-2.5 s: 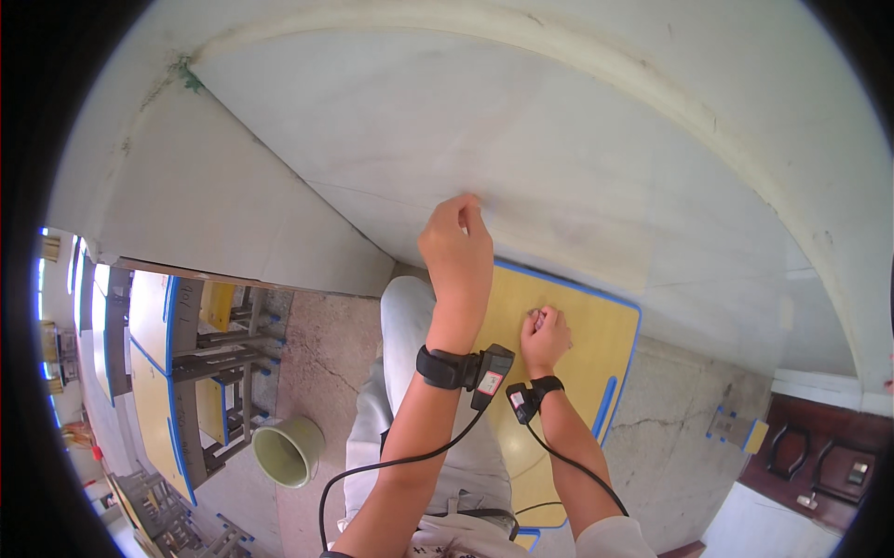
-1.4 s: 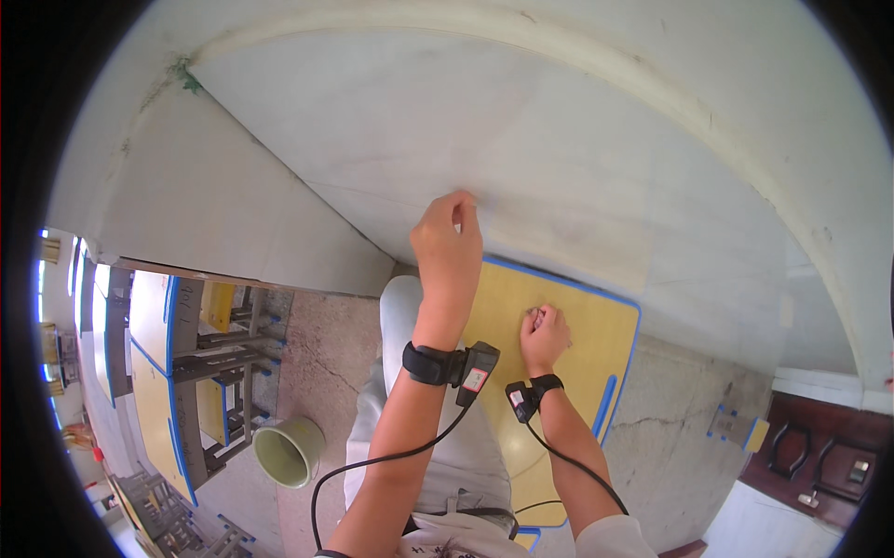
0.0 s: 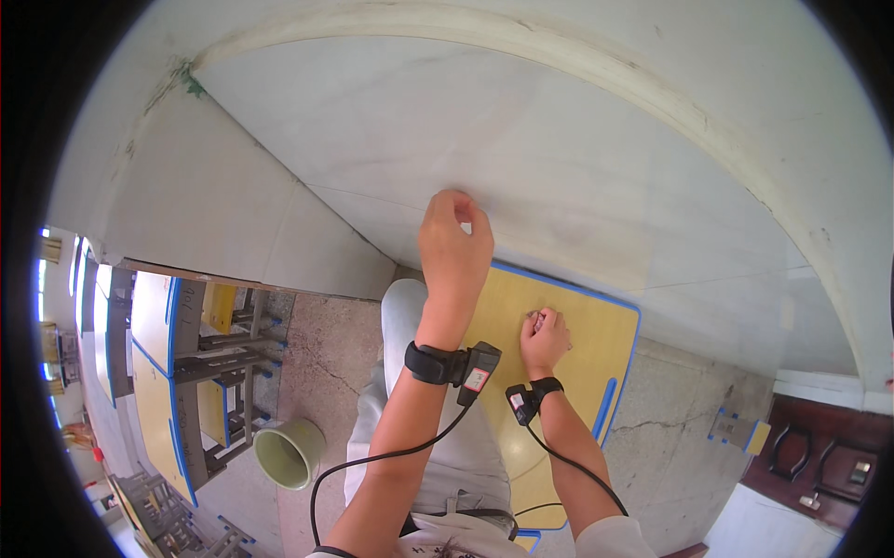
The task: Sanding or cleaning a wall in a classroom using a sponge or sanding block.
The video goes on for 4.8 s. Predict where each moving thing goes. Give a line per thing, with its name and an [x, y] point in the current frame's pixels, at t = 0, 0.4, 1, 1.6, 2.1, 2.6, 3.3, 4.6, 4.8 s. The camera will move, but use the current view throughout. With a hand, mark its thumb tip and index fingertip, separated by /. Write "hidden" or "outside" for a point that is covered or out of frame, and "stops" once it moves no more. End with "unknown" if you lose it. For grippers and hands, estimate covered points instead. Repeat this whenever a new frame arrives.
left hand: [472, 205]/[469, 203] [468, 209]/[465, 207] [462, 206]/[462, 204] [468, 205]/[466, 201] [468, 206]/[465, 204] [463, 207]/[460, 206] [434, 238]/[439, 242] [337, 380]/[340, 383] [339, 380]/[342, 384]
right hand: [534, 315]/[543, 312] [535, 315]/[543, 311] [533, 315]/[542, 311] [533, 316]/[541, 312] [532, 315]/[541, 312] [532, 316]/[541, 313] [534, 314]/[542, 311] [508, 212]/[494, 208] [511, 219]/[503, 215]

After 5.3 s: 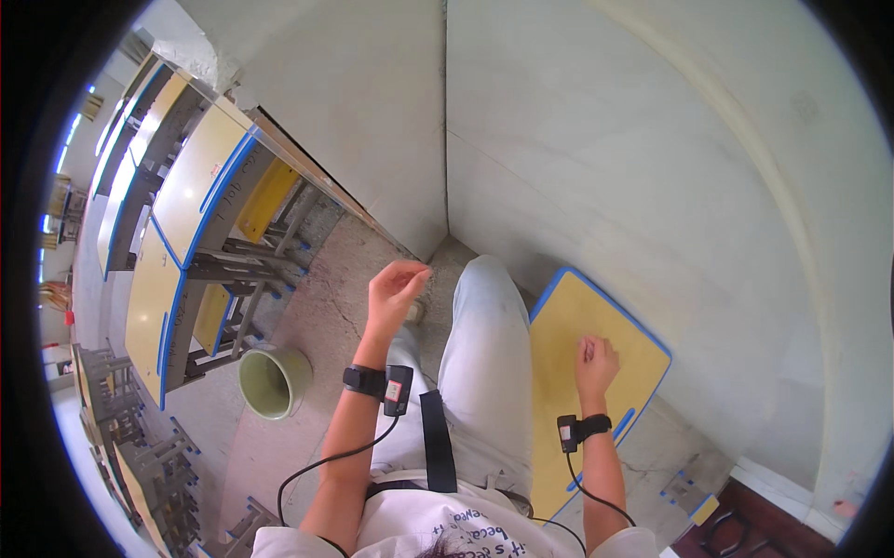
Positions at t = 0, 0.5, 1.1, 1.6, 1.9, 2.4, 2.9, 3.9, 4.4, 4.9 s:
small crumpled pinkish scouring pad: [588, 350] [565, 356] [584, 383] [585, 378] [577, 369] [573, 417] [574, 424] [580, 420] [581, 419] [589, 419]
yellow stool with blue trim: hidden hidden hidden [526, 381] [526, 381] [526, 381] [526, 381] [462, 359] [391, 352] [394, 337]
left hand: [422, 273]/[424, 269] [417, 266]/[428, 276] [469, 272]/[470, 285] [442, 300]/[438, 295] [403, 320]/[400, 321] [396, 334]/[390, 335] [496, 376]/[483, 381] [413, 363]/[410, 356] [349, 355]/[347, 355] [368, 276]/[364, 274]
right hand: [584, 340]/[588, 339] [564, 347]/[569, 348] [582, 377]/[588, 379] [584, 371]/[587, 377] [575, 363]/[582, 366] [570, 409]/[583, 411] [568, 421]/[583, 419] [576, 414]/[588, 414] [578, 413]/[588, 413] [589, 415]/[596, 415]

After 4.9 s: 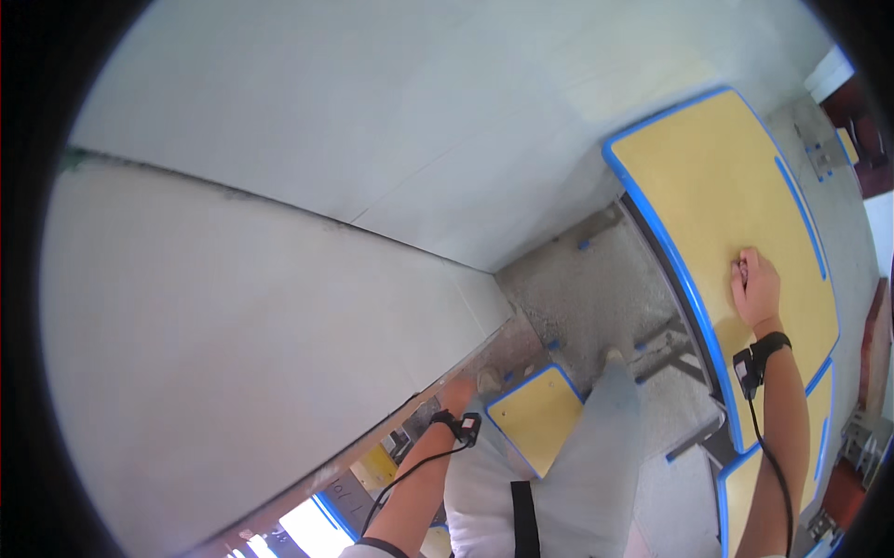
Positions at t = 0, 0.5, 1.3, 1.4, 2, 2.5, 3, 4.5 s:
small crumpled pinkish scouring pad: [742, 271] [367, 232] [379, 242] [380, 243] [387, 248] [335, 246] [293, 290] [201, 281]
left hand: [471, 384]/[468, 385] [428, 365]/[423, 365] [177, 488]/[155, 502] [180, 480]/[154, 490] [186, 478]/[157, 486] [192, 477]/[162, 485] [194, 486]/[165, 497] [197, 477]/[151, 487]
right hand: [737, 268]/[742, 261] [369, 240]/[350, 228] [251, 316]/[212, 245] [384, 280]/[371, 232] [402, 263]/[381, 237] [357, 253]/[329, 240] [325, 295]/[288, 289] [242, 269]/[196, 252]

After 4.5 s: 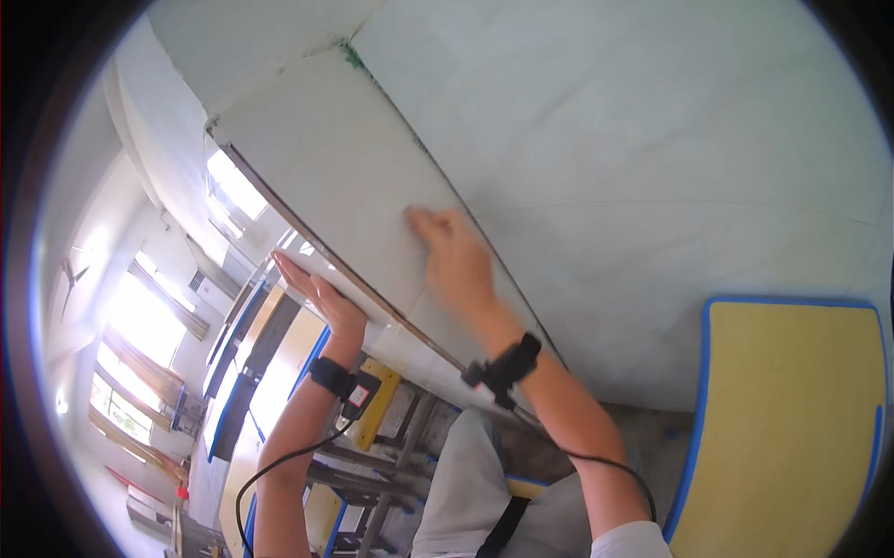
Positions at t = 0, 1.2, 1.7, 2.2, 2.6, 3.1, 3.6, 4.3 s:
small crumpled pinkish scouring pad: [415, 220] [489, 314] [495, 284] [466, 215] [444, 190] [445, 166] [443, 189] [463, 148]
left hand: [314, 276]/[279, 251] [319, 279]/[280, 254] [342, 286]/[303, 259] [350, 283]/[311, 252] [354, 286]/[316, 256] [359, 284]/[318, 253] stops
right hand: [436, 235]/[424, 208] [496, 334]/[484, 313] [504, 298]/[495, 273] [478, 223]/[463, 202] [464, 202]/[441, 178] [468, 190]/[443, 161] [465, 200]/[444, 175] [472, 159]/[462, 140]

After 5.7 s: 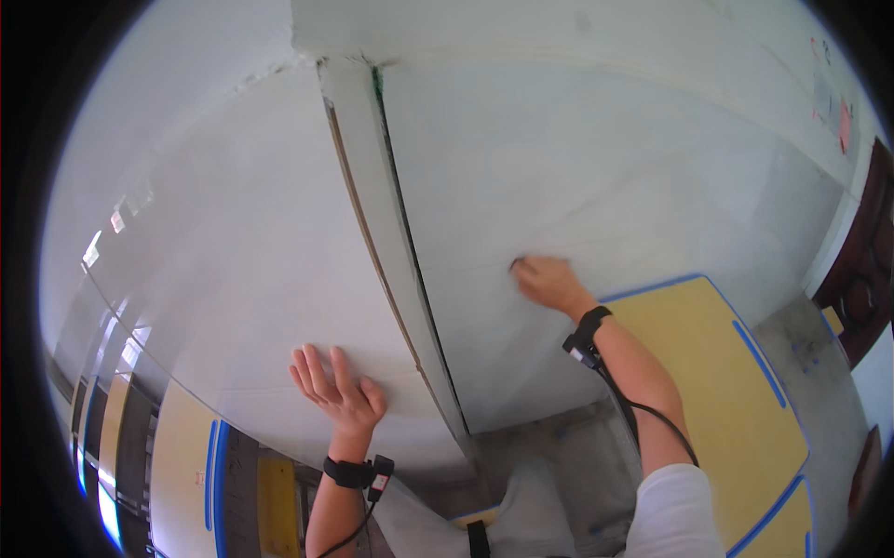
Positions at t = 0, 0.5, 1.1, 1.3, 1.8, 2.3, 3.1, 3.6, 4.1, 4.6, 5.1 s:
small crumpled pinkish scouring pad: [515, 265] [552, 162] [599, 220] [460, 263] [608, 200] [612, 221] [614, 254] [610, 260] [607, 259] [617, 256] [617, 259]
right hand: [523, 276]/[518, 268] [551, 177]/[549, 170] [581, 233]/[583, 223] [464, 277]/[459, 268] [598, 208]/[598, 203] [612, 230]/[612, 223] [611, 250]/[612, 245] [604, 256]/[603, 252] [601, 252]/[601, 248] [609, 251]/[612, 249] [615, 251]/[618, 246]

